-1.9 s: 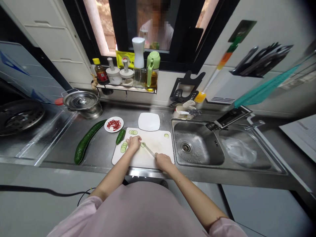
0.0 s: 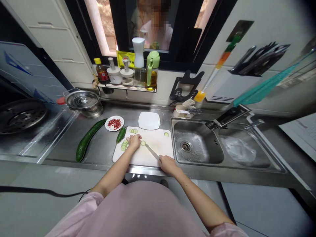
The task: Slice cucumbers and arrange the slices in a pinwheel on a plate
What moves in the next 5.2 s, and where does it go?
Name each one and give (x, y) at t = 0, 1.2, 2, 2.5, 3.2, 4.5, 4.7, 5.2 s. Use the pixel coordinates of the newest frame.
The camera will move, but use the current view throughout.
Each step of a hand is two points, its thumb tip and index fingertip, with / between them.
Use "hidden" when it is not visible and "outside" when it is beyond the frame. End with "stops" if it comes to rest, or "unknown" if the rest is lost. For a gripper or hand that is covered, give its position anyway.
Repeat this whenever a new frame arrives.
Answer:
kitchen knife: (155, 154) (161, 144) stops
round cucumber slice: (143, 143) (140, 144) (123, 148) (123, 149) hidden hidden (122, 150) (122, 150)
round cucumber slice: (136, 131) (136, 131) (136, 131) (136, 131) (136, 131) (137, 131) (142, 137) (145, 141)
left hand: (139, 140)/(141, 139) (137, 144)/(138, 142) (120, 149)/(121, 147) (120, 149)/(121, 147) (127, 140)/(128, 138) (137, 131)/(137, 132) (139, 136)/(140, 135) (142, 139)/(143, 140)
right hand: (160, 160)/(160, 161) (165, 150)/(165, 151) stops

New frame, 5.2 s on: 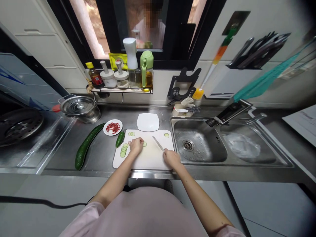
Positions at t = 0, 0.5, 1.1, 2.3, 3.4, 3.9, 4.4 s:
kitchen knife: (160, 146) (159, 147) (154, 151) stops
right hand: (165, 153)/(165, 153) (163, 153)/(165, 154) (159, 156)/(160, 157) (158, 157)/(160, 157) (158, 155)/(158, 155) stops

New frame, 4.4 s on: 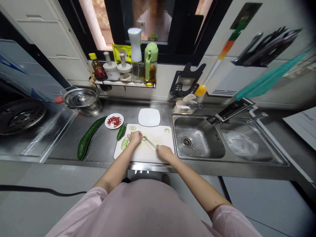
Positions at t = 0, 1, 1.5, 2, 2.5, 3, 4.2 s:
kitchen knife: (153, 145) (153, 145) (156, 148) (163, 141) stops
round cucumber slice: (144, 138) (144, 139) (145, 138) (145, 138) (146, 138) (125, 145) (123, 148)
left hand: (142, 136)/(142, 136) (142, 136)/(142, 136) (142, 136)/(142, 137) (145, 138)/(143, 136) (143, 138)/(144, 137) (125, 145)/(125, 143) (120, 148)/(122, 146)
right hand: (159, 149)/(158, 149) (158, 149)/(158, 149) (162, 155)/(163, 155) (167, 147)/(168, 147) stops

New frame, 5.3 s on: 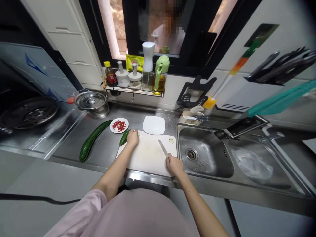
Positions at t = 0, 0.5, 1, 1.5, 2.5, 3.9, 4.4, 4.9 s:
kitchen knife: (164, 151) (164, 151) (164, 150) (164, 151) (158, 160) stops
round cucumber slice: (135, 132) (135, 132) (140, 136) (149, 149) stops
left hand: (138, 134)/(138, 132) (137, 134)/(137, 133) (138, 136)/(139, 134) (147, 147)/(149, 147) stops
right hand: (168, 158)/(168, 158) (168, 158)/(168, 158) (168, 158)/(168, 158) (168, 159)/(168, 158) (164, 167)/(164, 168) (162, 165)/(161, 164) (162, 165)/(161, 164) (164, 167)/(163, 167)

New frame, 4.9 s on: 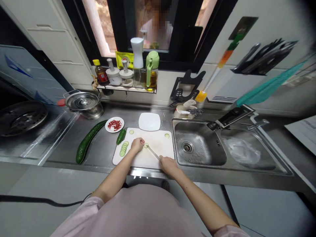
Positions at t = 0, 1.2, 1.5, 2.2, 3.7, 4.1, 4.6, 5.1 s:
kitchen knife: (155, 154) (156, 155) (158, 157) (161, 148) stops
round cucumber slice: (146, 145) (146, 146) (146, 146) (147, 145) (122, 153) (122, 153) hidden hidden
left hand: (142, 144)/(144, 143) (143, 144)/(144, 143) (143, 144)/(144, 143) (144, 145)/(146, 144) (119, 155)/(120, 152) (119, 154)/(120, 152) (133, 138)/(132, 133) (131, 131)/(131, 130)
right hand: (162, 161)/(161, 161) (163, 162)/(161, 162) (164, 162)/(164, 163) (165, 154)/(166, 155) stops

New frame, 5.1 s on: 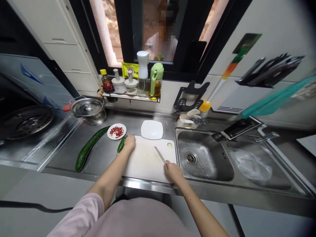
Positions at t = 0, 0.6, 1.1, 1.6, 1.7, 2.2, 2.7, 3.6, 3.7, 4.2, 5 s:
kitchen knife: (161, 157) (162, 157) (162, 157) (161, 156) (161, 156) (158, 160) (153, 164) (153, 164) (153, 164) (152, 162) (150, 162)
round cucumber slice: (132, 136) (133, 135) (140, 144) (146, 155) (146, 154) (143, 154) stops
left hand: (133, 139)/(133, 138) (134, 138)/(134, 138) (140, 144)/(140, 142) (147, 153)/(146, 151) (146, 154)/(146, 153) (141, 152)/(142, 151) stops
right hand: (166, 164)/(166, 165) (166, 164)/(166, 165) (166, 164)/(166, 165) (166, 164)/(166, 165) (165, 164)/(166, 165) (164, 167)/(164, 168) (159, 170)/(159, 172) (159, 171)/(159, 171) (159, 171)/(159, 171) (158, 169)/(158, 169) (158, 167)/(157, 167)

